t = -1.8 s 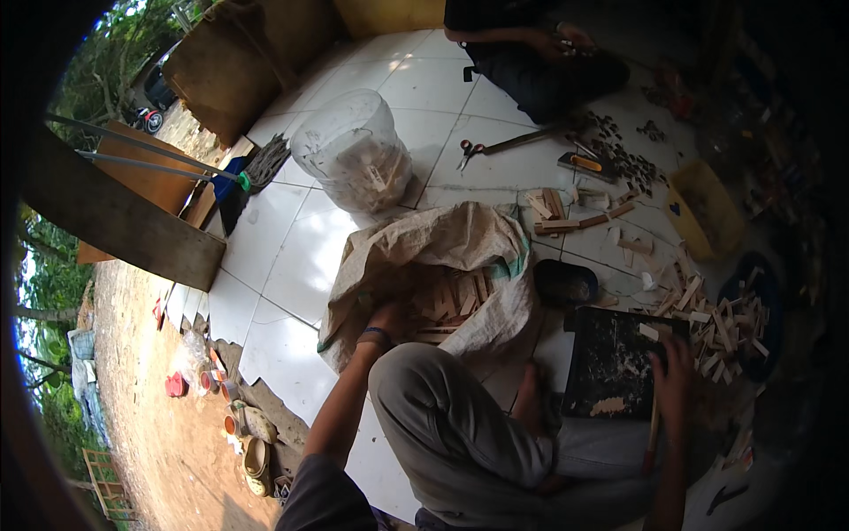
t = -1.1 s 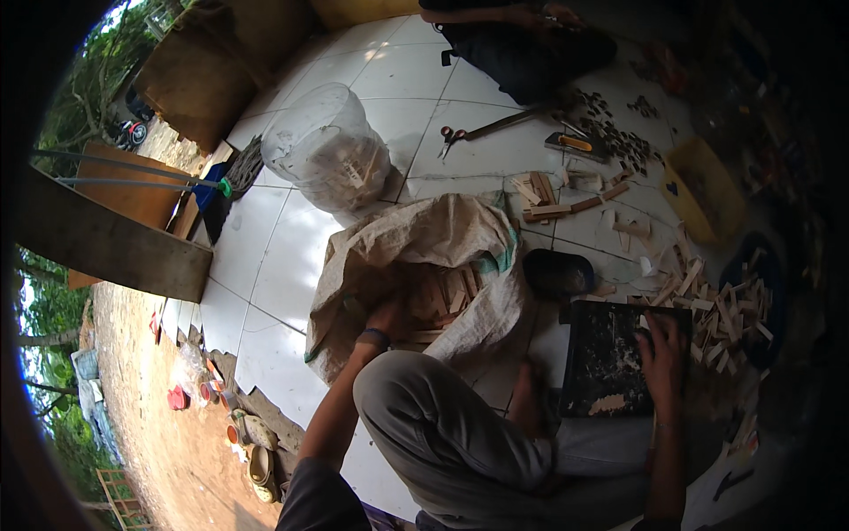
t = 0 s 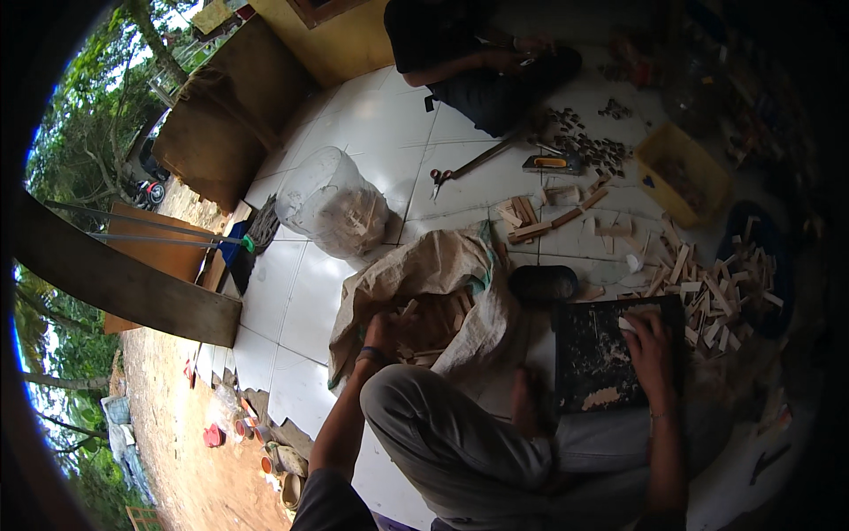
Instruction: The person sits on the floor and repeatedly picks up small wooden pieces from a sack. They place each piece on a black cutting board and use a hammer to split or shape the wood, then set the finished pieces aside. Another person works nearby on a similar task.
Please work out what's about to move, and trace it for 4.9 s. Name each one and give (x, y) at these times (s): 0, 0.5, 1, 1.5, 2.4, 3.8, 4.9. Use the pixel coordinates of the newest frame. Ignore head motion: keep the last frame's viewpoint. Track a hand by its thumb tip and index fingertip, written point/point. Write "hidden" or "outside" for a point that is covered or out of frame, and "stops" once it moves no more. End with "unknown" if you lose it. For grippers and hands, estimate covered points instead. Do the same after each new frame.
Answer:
handful of small wood pieces: (409, 309) (437, 262) (605, 315) (595, 328) (583, 329) (587, 337) (587, 345)
left hand: (408, 313)/(411, 322) (444, 275)/(442, 259) (601, 307)/(601, 298) (584, 329)/(591, 315) (580, 327)/(583, 326) (586, 337)/(588, 328) (580, 338)/(585, 339)
right hand: (629, 335)/(630, 317) (620, 332)/(622, 324) (614, 328)/(620, 315) (601, 344)/(611, 323) (613, 332)/(607, 325) (610, 341)/(611, 329) (605, 348)/(607, 328)

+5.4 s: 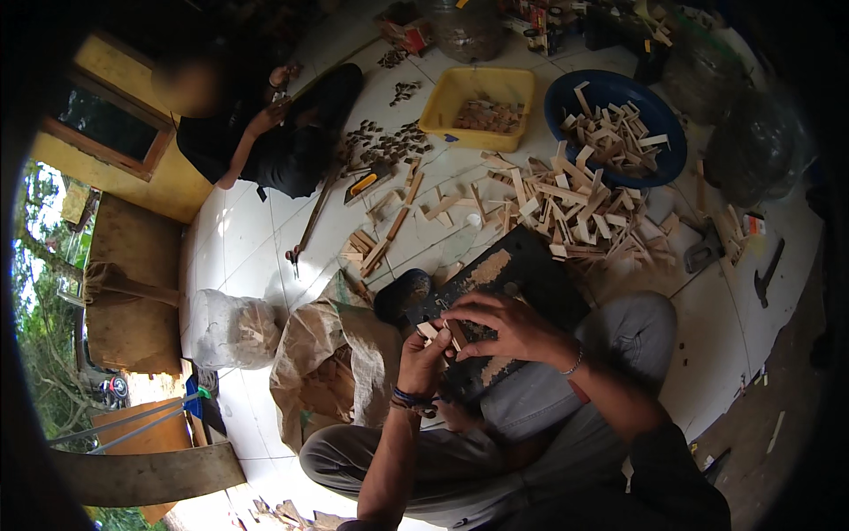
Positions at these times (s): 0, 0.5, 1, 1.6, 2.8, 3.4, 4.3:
handful of small wood pieces: (440, 333) (443, 330) (441, 327) (450, 319) (455, 328) (466, 317) (482, 298)
left hand: (444, 331)/(449, 324) (437, 323)/(452, 319) (422, 311)/(436, 294) (429, 310)/(441, 288) (441, 317)/(441, 300) (455, 319)/(444, 295) (316, 417)/(312, 392)
right hand: (462, 359)/(446, 315) (466, 349)/(462, 311) (486, 319)/(469, 280) (470, 328)/(471, 303) (467, 321)/(458, 303) (479, 338)/(470, 299) (498, 342)/(495, 301)

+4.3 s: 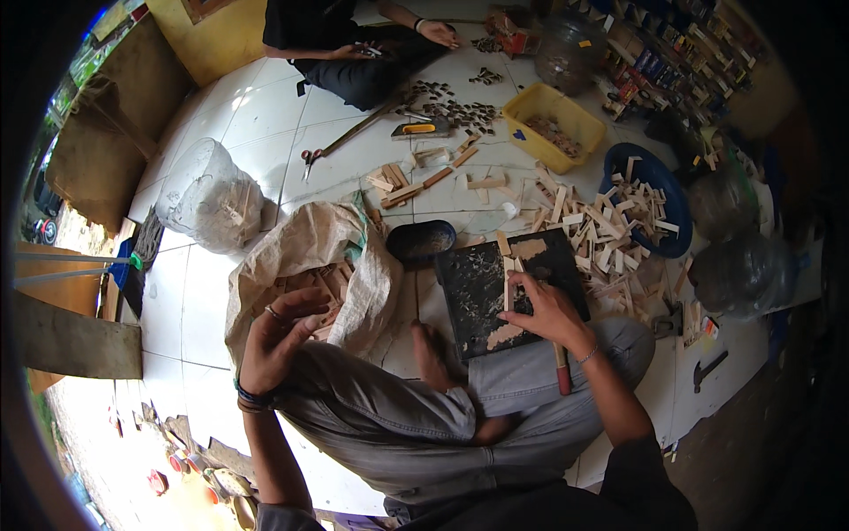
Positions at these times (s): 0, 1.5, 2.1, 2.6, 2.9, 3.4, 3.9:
pale rectangular wood slat: hidden (515, 308) (516, 312) (533, 330) stops
narrow wood strip: hidden (277, 285) (455, 301) (509, 331) stops
slant-cut wood slat: (508, 297) (492, 309) stops
left hand: (313, 320)/(313, 290) (269, 279)/(270, 261) (444, 320)/(434, 269) (505, 345)/(506, 321) (509, 349)/(510, 326) (515, 348)/(515, 327) (518, 348)/(517, 325)
right hand: (504, 316)/(515, 280) (516, 327)/(512, 293) (521, 326)/(506, 306) (534, 332)/(525, 317) (534, 335)/(533, 320) (533, 335)/(533, 306) (534, 332)/(537, 301)

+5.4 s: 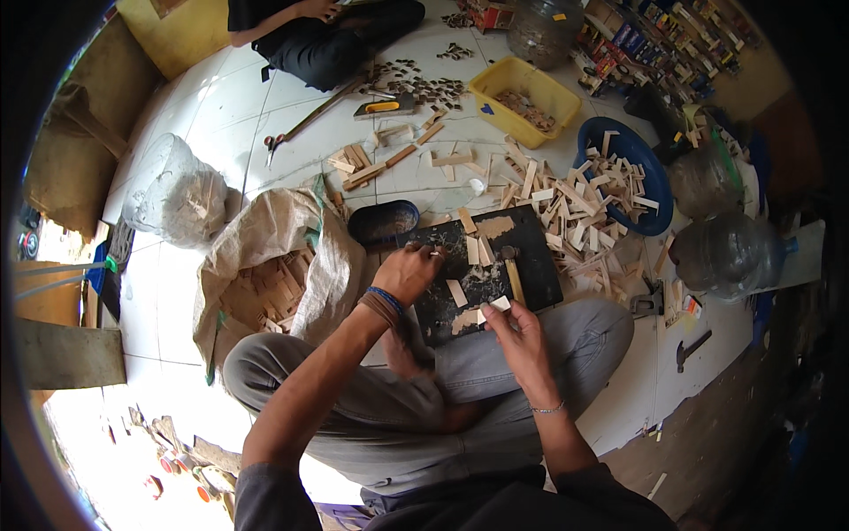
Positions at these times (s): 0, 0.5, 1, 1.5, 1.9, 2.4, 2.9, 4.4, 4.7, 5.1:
wooden-handled hammer: (513, 279) (513, 279) (513, 279) (513, 279) (513, 279) (513, 279) (513, 279) (513, 279) (513, 279) (525, 293)
left hand: (426, 266)/(438, 254) (441, 290)/(447, 280) (461, 308)/(461, 295) (463, 313)/(461, 305) (464, 316)/(462, 306) (463, 315)/(460, 305) (464, 313)/(460, 304) (456, 321)/(470, 312) (457, 322)/(464, 316) (456, 316)/(452, 295)
right hand: (486, 308)/(484, 315) (484, 308)/(483, 312) (486, 309)/(483, 312) (487, 306)/(481, 313) (487, 306)/(481, 313) (487, 305)/(479, 313) (486, 305)/(480, 316) (493, 301)/(477, 318) (498, 304)/(485, 311) (537, 331)/(548, 322)

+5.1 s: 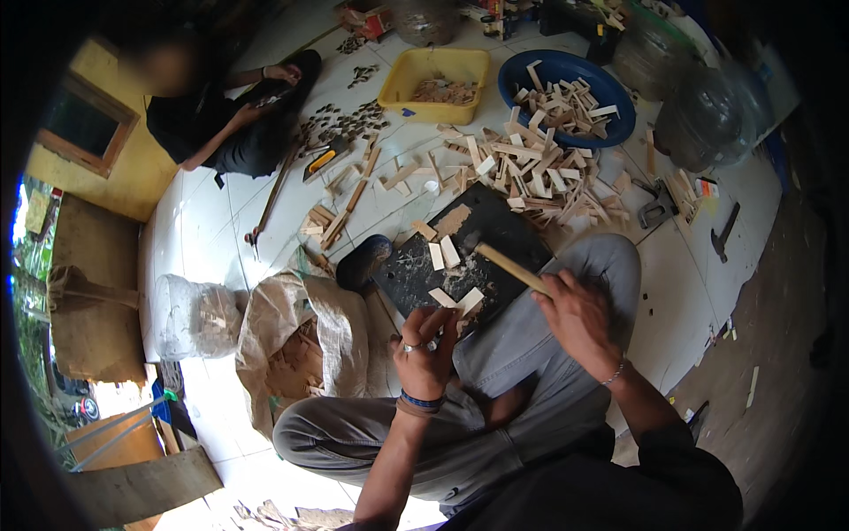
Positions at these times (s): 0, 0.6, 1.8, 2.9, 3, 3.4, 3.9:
wooden-handled hammer: (512, 268) (518, 320) (530, 314) (497, 241) stops
pale rectangular wood slat: (470, 301) (465, 313) (475, 304) (490, 306) stops
left hand: (450, 321)/(430, 307) (468, 319)/(439, 307) (468, 317)/(444, 307) (490, 325)/(474, 295) (489, 324)/(476, 296) stops
right hand: (537, 301)/(546, 286) (561, 355)/(545, 317) (564, 351)/(551, 315) (501, 285)/(515, 300) stops

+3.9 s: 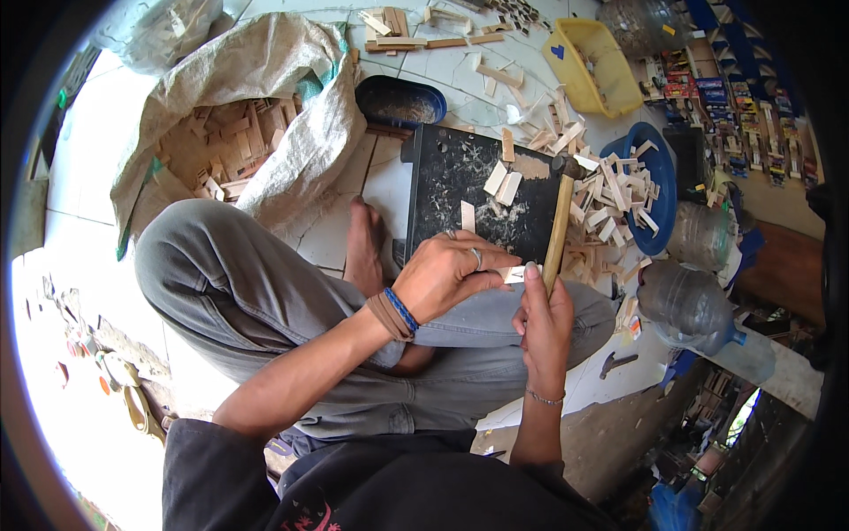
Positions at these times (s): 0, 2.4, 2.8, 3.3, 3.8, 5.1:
wooden-handled hammer: (558, 227) (528, 219) (525, 212) (549, 227) (525, 311) (535, 311)
pale rectangular wood slat: (512, 275) (494, 258) (492, 258) (507, 261) (499, 269) (506, 266)
left hand: (501, 285)/(514, 260) (486, 276)/(499, 263) (484, 277)/(498, 256) (482, 277)/(494, 259) (487, 282)/(499, 263) (496, 278)/(512, 241)
right hand: (535, 264)/(525, 282) (502, 254)/(495, 272) (498, 248)/(495, 261) (534, 284)/(533, 273) (530, 361)/(549, 325) (531, 359)/(551, 326)

